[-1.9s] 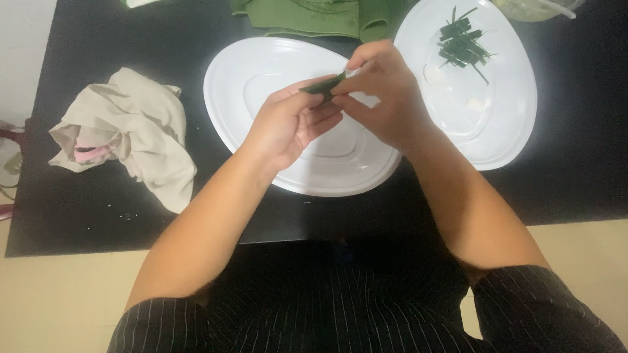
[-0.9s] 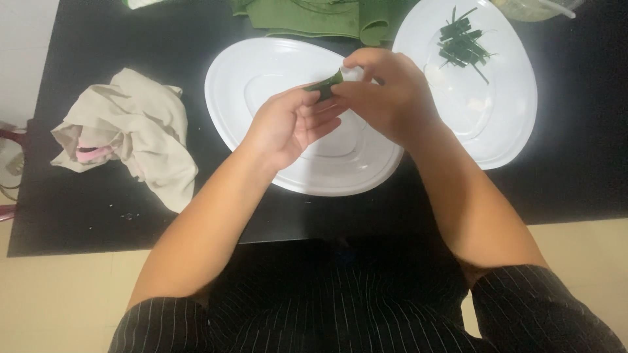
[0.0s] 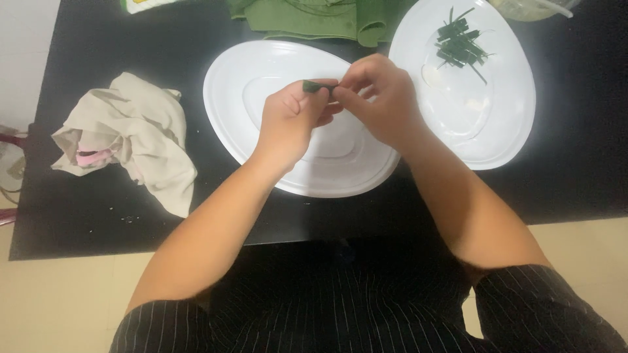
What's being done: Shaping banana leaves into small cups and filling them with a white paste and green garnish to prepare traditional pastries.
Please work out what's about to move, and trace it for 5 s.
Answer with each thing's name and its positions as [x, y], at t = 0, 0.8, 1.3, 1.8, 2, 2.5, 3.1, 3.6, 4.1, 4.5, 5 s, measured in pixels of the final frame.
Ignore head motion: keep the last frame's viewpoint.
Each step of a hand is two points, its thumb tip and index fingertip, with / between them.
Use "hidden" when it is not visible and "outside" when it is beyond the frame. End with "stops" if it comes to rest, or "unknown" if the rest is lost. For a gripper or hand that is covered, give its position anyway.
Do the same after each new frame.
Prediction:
small rolled banana leaf piece: [320, 88] [314, 82] [314, 77] [315, 84] [324, 81] [270, 54] [288, 52] [300, 51] [321, 67] [300, 52] [296, 58]
thin banana leaf tying strip: hidden hidden hidden hidden hidden [297, 4] [297, 4] [331, 5] [312, 69] [281, 57] [271, 57]
left hand: [323, 87]/[338, 84] [317, 87]/[318, 82] [319, 82]/[323, 79] [321, 88]/[331, 93] [327, 90]/[332, 93] [270, 67]/[280, 55] [285, 67]/[291, 58] [292, 68]/[294, 54] [315, 76]/[318, 92] [296, 65]/[298, 66] [287, 68]/[291, 74]
right hand: [336, 91]/[346, 86] [331, 90]/[327, 85] [323, 98]/[321, 84] [320, 103]/[326, 103] [321, 103]/[324, 106] [336, 4]/outside [352, 9]/[349, 19] outside [333, 73]/[342, 98] [321, 73]/[324, 98] [311, 84]/[291, 83]

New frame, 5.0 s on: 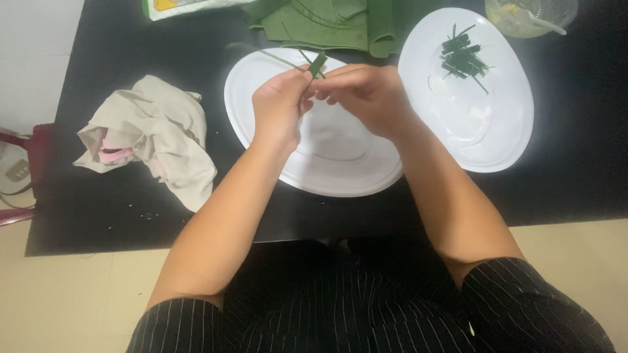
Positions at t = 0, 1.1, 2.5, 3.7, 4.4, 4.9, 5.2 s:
small rolled banana leaf piece: [316, 67] [341, 97] [330, 73] [331, 76] [335, 82] [331, 69] [327, 70]
thin banana leaf tying strip: [292, 65] [341, 81] [335, 96] [334, 89] [330, 92] [335, 72] [336, 66]
left hand: [307, 76]/[311, 81] [333, 96]/[343, 95] [322, 87]/[327, 80] [324, 84]/[327, 79] [346, 85]/[349, 98] [325, 71]/[333, 92] [317, 74]/[328, 74]
right hand: [332, 90]/[315, 89] [334, 88]/[337, 88] [342, 83]/[337, 91] [348, 73]/[340, 71] [341, 78]/[336, 70] [350, 63]/[347, 47] [355, 62]/[355, 44]

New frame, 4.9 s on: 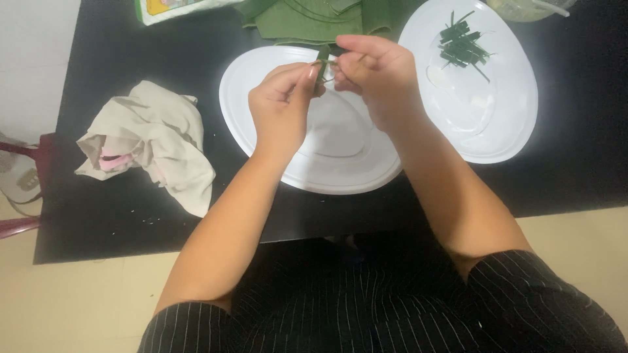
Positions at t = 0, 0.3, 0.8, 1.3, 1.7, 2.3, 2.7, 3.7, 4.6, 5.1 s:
small rolled banana leaf piece: [321, 67] [318, 67] [326, 72] [340, 68] [334, 96] [326, 84] [317, 77] [325, 81] [333, 92] [347, 129]
thin banana leaf tying strip: [327, 69] [329, 63] [327, 76] [324, 72] [317, 83] [316, 79] [307, 75] [304, 77] [310, 85] [321, 112]
left hand: [315, 70]/[324, 90] [308, 73]/[318, 72] [315, 75]/[320, 83] [284, 74]/[294, 84] [320, 105]/[296, 92] [321, 101]/[282, 83] [310, 95]/[276, 81] [313, 74]/[277, 91] [324, 91]/[278, 94] [344, 128]/[301, 119]
right hand: [341, 59]/[338, 43] [347, 58]/[345, 39] [331, 73]/[318, 58] [347, 59]/[341, 62] [339, 88]/[336, 96] [349, 66]/[344, 49] [372, 52]/[366, 17] [340, 81]/[342, 85] [351, 79]/[336, 87] [363, 112]/[354, 119]

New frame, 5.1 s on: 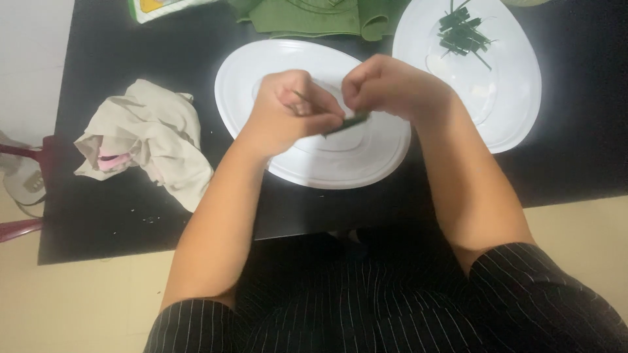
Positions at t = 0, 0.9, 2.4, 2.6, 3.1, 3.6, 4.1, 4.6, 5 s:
small rolled banana leaf piece: [344, 124] [302, 77] [326, 91] [323, 105] [334, 59] [328, 61] [323, 64] [321, 64] [320, 68]
thin banana leaf tying strip: [318, 107] [285, 71] [317, 87] [328, 87] [350, 88] [352, 99] [352, 109] [327, 83] [304, 60]
left hand: [341, 123]/[296, 114] [295, 75]/[261, 83] [311, 65]/[312, 82] [334, 85]/[353, 102] [344, 93]/[345, 124] [338, 81]/[327, 100] [323, 98]/[332, 93] [321, 99]/[302, 102] [307, 67]/[306, 75]
right hand: [362, 105]/[352, 113] [335, 60]/[335, 56] [318, 83]/[318, 93] [318, 99]/[311, 101] [346, 57]/[345, 68] [329, 64]/[331, 65] [323, 71]/[326, 85] [323, 76]/[331, 90] [320, 69]/[330, 86]

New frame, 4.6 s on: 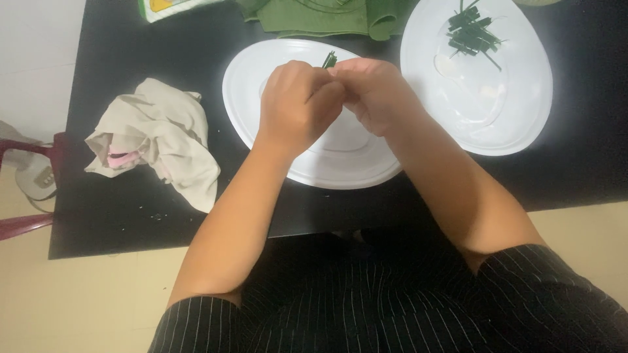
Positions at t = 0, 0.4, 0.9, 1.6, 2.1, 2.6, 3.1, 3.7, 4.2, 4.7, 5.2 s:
small rolled banana leaf piece: [328, 64] [326, 68] [323, 72] [338, 78] [336, 103] [334, 117] [338, 119] stops
thin banana leaf tying strip: [333, 83] [311, 60] [302, 60] [349, 66] [326, 79] [325, 87] [330, 96] [333, 107] [342, 109] [331, 96] [327, 97]
left hand: [327, 98]/[308, 102] [313, 66]/[312, 74] [310, 65]/[307, 72] [322, 75]/[323, 82] [324, 86]/[324, 92] [323, 102]/[321, 104] [321, 107]/[322, 107] [335, 109]/[339, 115] [336, 111]/[341, 118] [333, 109]/[333, 116] [330, 112]/[326, 117]
right hand: [330, 75]/[337, 89] [326, 69]/[337, 85] [329, 68]/[333, 76] [339, 59]/[341, 66] [331, 100]/[336, 96] [339, 116]/[341, 103] [335, 112]/[338, 87] [336, 104]/[334, 70] [334, 95]/[334, 74] [346, 108]/[346, 111] [346, 106]/[339, 110]

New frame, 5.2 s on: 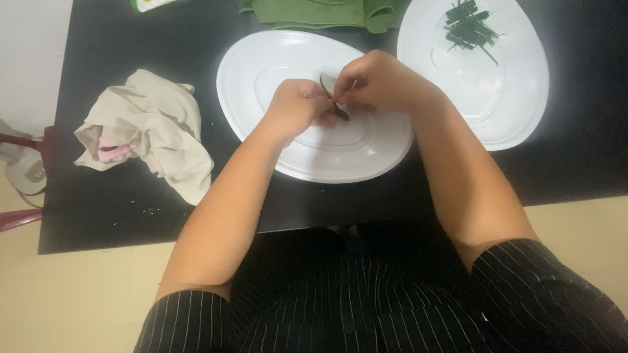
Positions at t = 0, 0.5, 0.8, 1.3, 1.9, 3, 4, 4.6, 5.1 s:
small rolled banana leaf piece: [339, 113] [339, 112] [338, 113] [339, 113] [339, 111] [338, 103] [337, 107] [327, 82] [322, 78]
thin banana leaf tying strip: [326, 90] [326, 90] [325, 91] [324, 91] [324, 92] [320, 88] [320, 87] [327, 63] [330, 74]
left hand: [328, 105]/[325, 111] [327, 105]/[323, 110] [329, 106]/[321, 111] [326, 104]/[324, 111] [328, 102]/[314, 112] [325, 96]/[315, 106] [320, 98]/[317, 101] [321, 71]/[321, 66] [321, 74]/[311, 65]
right hand: [345, 100]/[338, 103] [335, 95]/[338, 99] [334, 104]/[339, 101] [338, 103]/[335, 106] [342, 101]/[333, 105] [333, 95]/[331, 99] [332, 95]/[335, 101] [331, 70]/[336, 71] [335, 66]/[338, 65]

